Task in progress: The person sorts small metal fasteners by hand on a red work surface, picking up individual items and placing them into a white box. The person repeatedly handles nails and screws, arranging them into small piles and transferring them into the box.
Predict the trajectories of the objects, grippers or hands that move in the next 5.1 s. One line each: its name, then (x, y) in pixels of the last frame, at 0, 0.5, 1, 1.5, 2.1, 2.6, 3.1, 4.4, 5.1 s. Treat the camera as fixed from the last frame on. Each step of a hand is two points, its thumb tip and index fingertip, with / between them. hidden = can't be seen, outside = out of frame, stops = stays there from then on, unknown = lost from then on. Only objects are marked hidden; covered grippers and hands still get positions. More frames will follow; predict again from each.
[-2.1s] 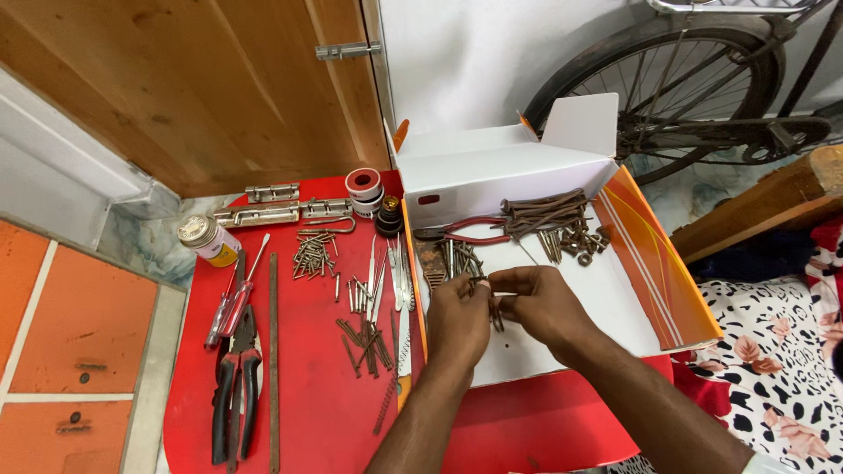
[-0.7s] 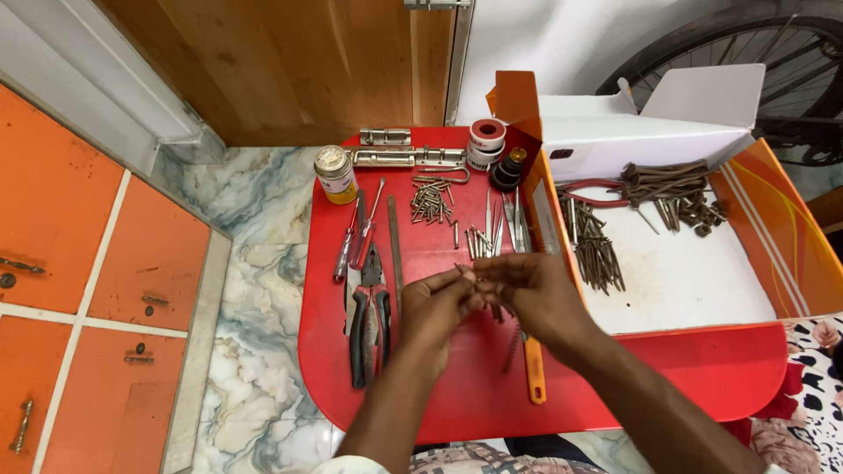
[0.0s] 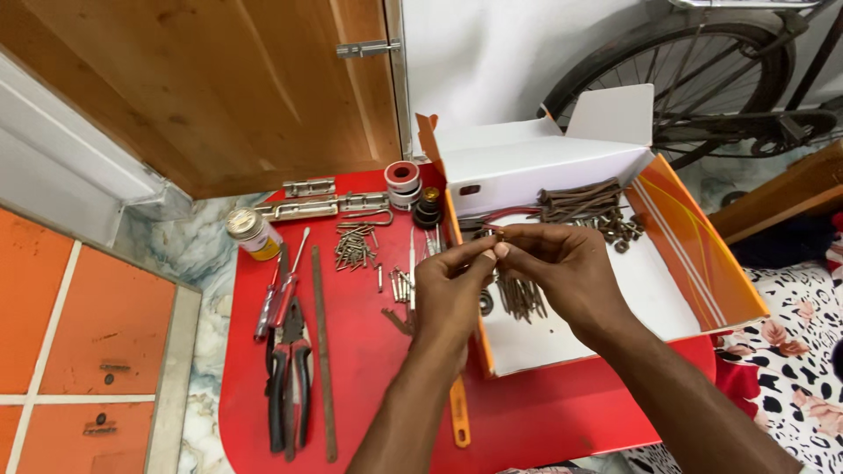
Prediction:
left hand: (493, 252)/(495, 240) (548, 274)/(541, 283) (491, 254)/(488, 244) (402, 321)/(405, 311) (402, 337)/(396, 320) (424, 244)/(439, 227) (539, 254)/(536, 280) (409, 320)/(393, 315) (396, 272)/(414, 277)
right hand: (504, 249)/(495, 232) (543, 284)/(534, 274) (511, 268)/(501, 259) (422, 340)/(436, 323) (415, 341)/(412, 335) (461, 261)/(449, 246) (530, 287)/(530, 289) (417, 339)/(430, 334) (428, 280)/(422, 258)

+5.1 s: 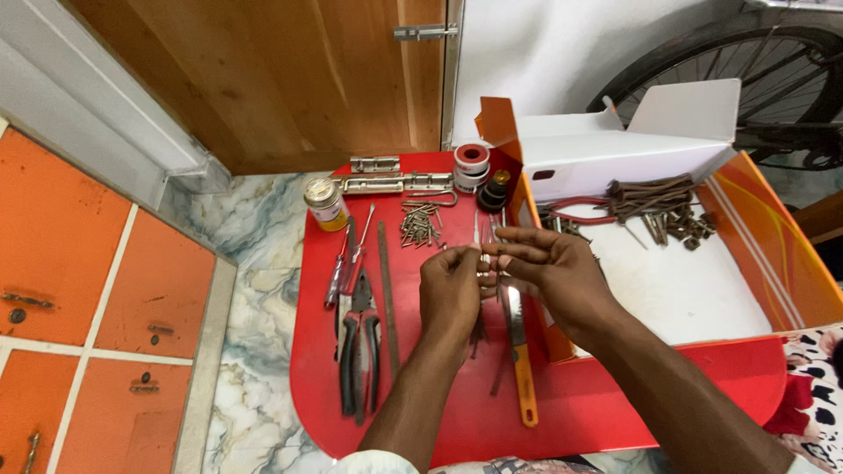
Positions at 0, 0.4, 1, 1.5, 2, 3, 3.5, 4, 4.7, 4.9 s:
rusty nail: (485, 259) (602, 238) hidden hidden hidden hidden hidden hidden hidden hidden
rusty nail: hidden hidden hidden hidden hidden (566, 249) (626, 280) (604, 280) hidden hidden
left hand: (474, 249)/(488, 255) (613, 228)/(596, 226) (617, 250)/(578, 250) (500, 238)/(501, 237) (472, 290)/(474, 317) (560, 230)/(559, 215) (604, 241)/(609, 282) (605, 242)/(612, 286) (480, 235)/(498, 243) (458, 255)/(471, 261)
right hand: (510, 258)/(501, 237) (603, 242)/(597, 237) (609, 279)/(607, 264) (518, 275)/(512, 256) (476, 316)/(485, 296) (577, 261)/(575, 245) (627, 274)/(619, 266) (612, 282)/(603, 272) (613, 276)/(607, 257) (601, 255)/(600, 238)

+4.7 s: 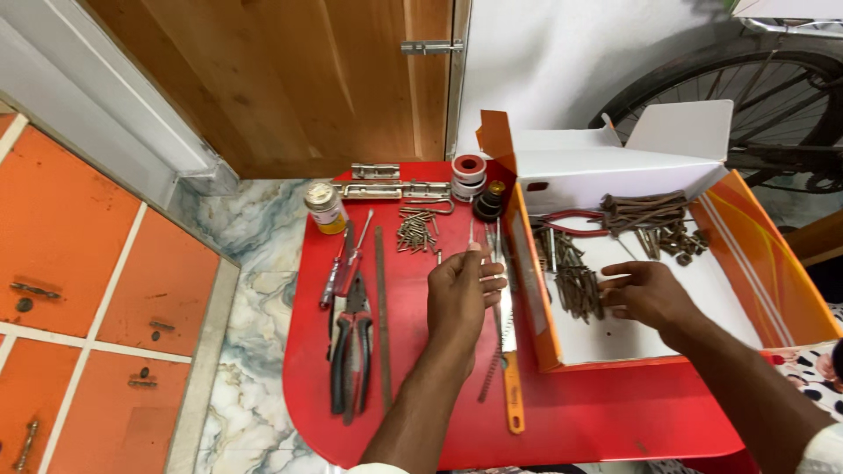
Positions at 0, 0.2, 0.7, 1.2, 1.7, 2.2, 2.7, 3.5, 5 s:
rusty nail: hidden hidden hidden (488, 295) (639, 281) (597, 289) hidden hidden hidden
rusty nail: hidden hidden hidden hidden hidden hidden hidden (465, 340) (601, 299)
left hand: (474, 247)/(492, 256) (452, 266)/(465, 273) (457, 319)/(458, 329) (482, 282)/(488, 284) (632, 298)/(609, 294) (632, 288)/(594, 285) (617, 272)/(577, 260) (455, 320)/(443, 317) (610, 287)/(603, 305)
right hand: (607, 295)/(601, 275) (593, 273)/(594, 256) (463, 331)/(474, 315) (520, 300)/(489, 294) (642, 268)/(631, 271) (608, 305)/(600, 300) (608, 296)/(609, 285) (462, 346)/(479, 324) (599, 307)/(603, 311)

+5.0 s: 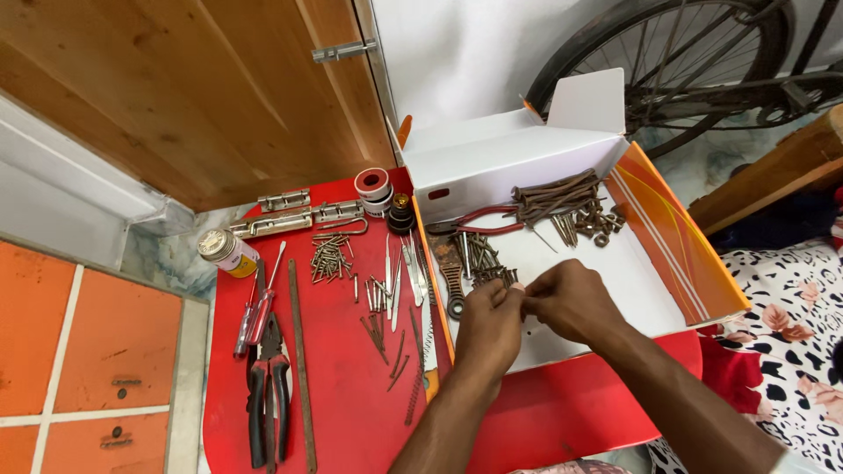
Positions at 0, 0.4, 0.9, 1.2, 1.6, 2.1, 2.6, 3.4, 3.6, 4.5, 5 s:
rusty nail: hidden hidden hidden hidden (383, 339) (405, 283) (518, 294) hidden hidden hidden hidden
rusty nail: hidden hidden hidden hidden hidden hidden hidden hidden hidden (390, 317) (481, 303)
left hand: (520, 287)/(521, 304) (476, 270)/(498, 254) (389, 296)/(392, 286) (369, 324)/(364, 321) (366, 333)/(376, 328) (396, 281)/(411, 272) (511, 284)/(506, 291) (453, 268)/(453, 256) (388, 284)/(395, 273) (374, 313)/(392, 311) (471, 296)/(461, 274)
right hand: (524, 304)/(533, 306) (521, 296)/(524, 283) (403, 317)/(408, 307) (377, 345)/(386, 330) (386, 347)/(392, 337) (404, 289)/(405, 275) (521, 290)/(518, 283) (461, 275)/(462, 269) (408, 300)/(404, 283) (398, 308)/(397, 305) (487, 301)/(490, 293)

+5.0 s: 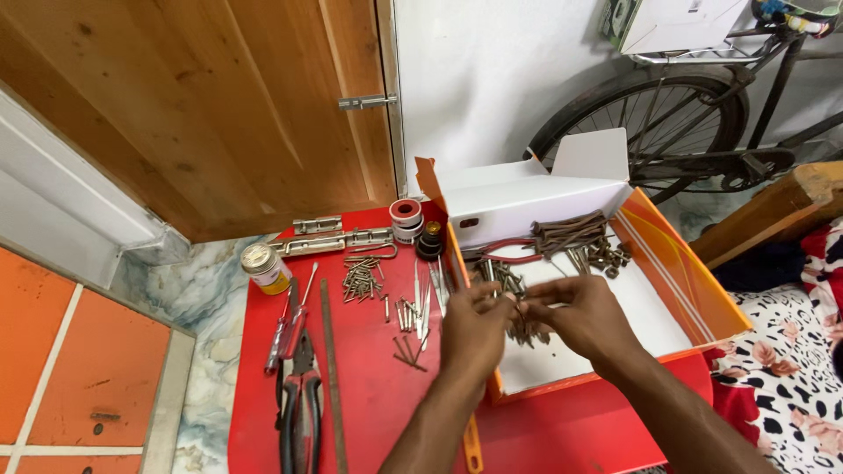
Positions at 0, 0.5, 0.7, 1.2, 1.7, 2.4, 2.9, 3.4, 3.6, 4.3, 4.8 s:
rusty nail: (518, 309) (552, 313) hidden hidden hidden hidden hidden hidden hidden hidden hidden
rusty nail: (410, 363) (410, 363) (410, 363) (418, 358) (427, 354) (454, 304) hidden hidden hidden hidden hidden
left hand: (512, 300)/(497, 284) (553, 303)/(524, 296) (533, 288)/(512, 277) (434, 302)/(435, 292) (409, 353)/(410, 353) (444, 306)/(448, 295) (554, 306)/(540, 320) (541, 278)/(515, 281) (490, 263)/(483, 255) (404, 326)/(396, 334) (401, 328)/(394, 335)
right hand: (524, 307)/(524, 302) (551, 328)/(551, 326) (551, 328)/(545, 315) (462, 313)/(452, 302) (432, 372)/(440, 357) (453, 320)/(458, 312) (548, 311)/(535, 305) (549, 306)/(543, 307) (513, 288)/(508, 280) (417, 350)/(423, 340) (420, 366)/(432, 365)

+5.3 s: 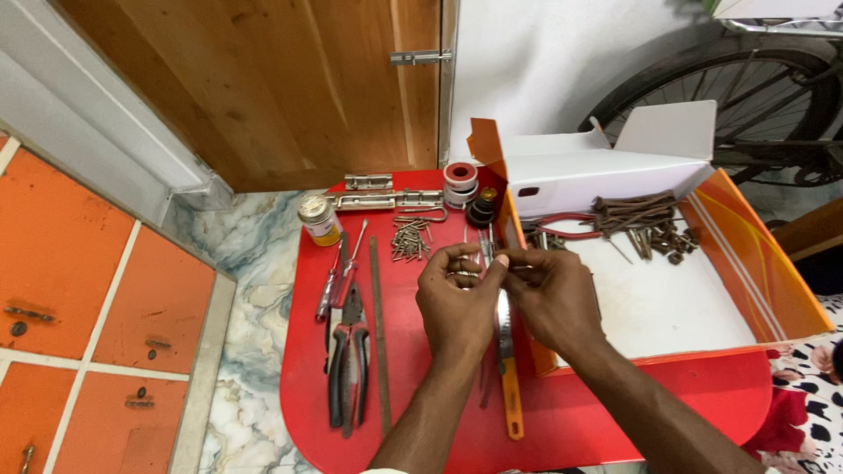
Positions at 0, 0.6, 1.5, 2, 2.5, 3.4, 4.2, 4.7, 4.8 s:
rusty nail: (495, 257) (601, 279) hidden hidden hidden hidden hidden hidden hidden
rusty nail: (470, 320) (470, 320) (470, 320) (458, 324) (455, 277) hidden hidden hidden hidden
left hand: (503, 263)/(485, 255) (594, 284)/(556, 265) (538, 235)/(524, 232) (444, 297)/(444, 307) (444, 253)/(463, 264) (585, 262)/(582, 305) (460, 257)/(467, 269) (469, 282)/(479, 308) (467, 282)/(474, 307)
right hand: (505, 277)/(504, 265) (603, 292)/(605, 283) (544, 265)/(534, 245) (464, 335)/(467, 323) (467, 286)/(466, 278) (579, 295)/(580, 295) (498, 283)/(493, 266) (470, 324)/(469, 292) (472, 322)/(471, 292)

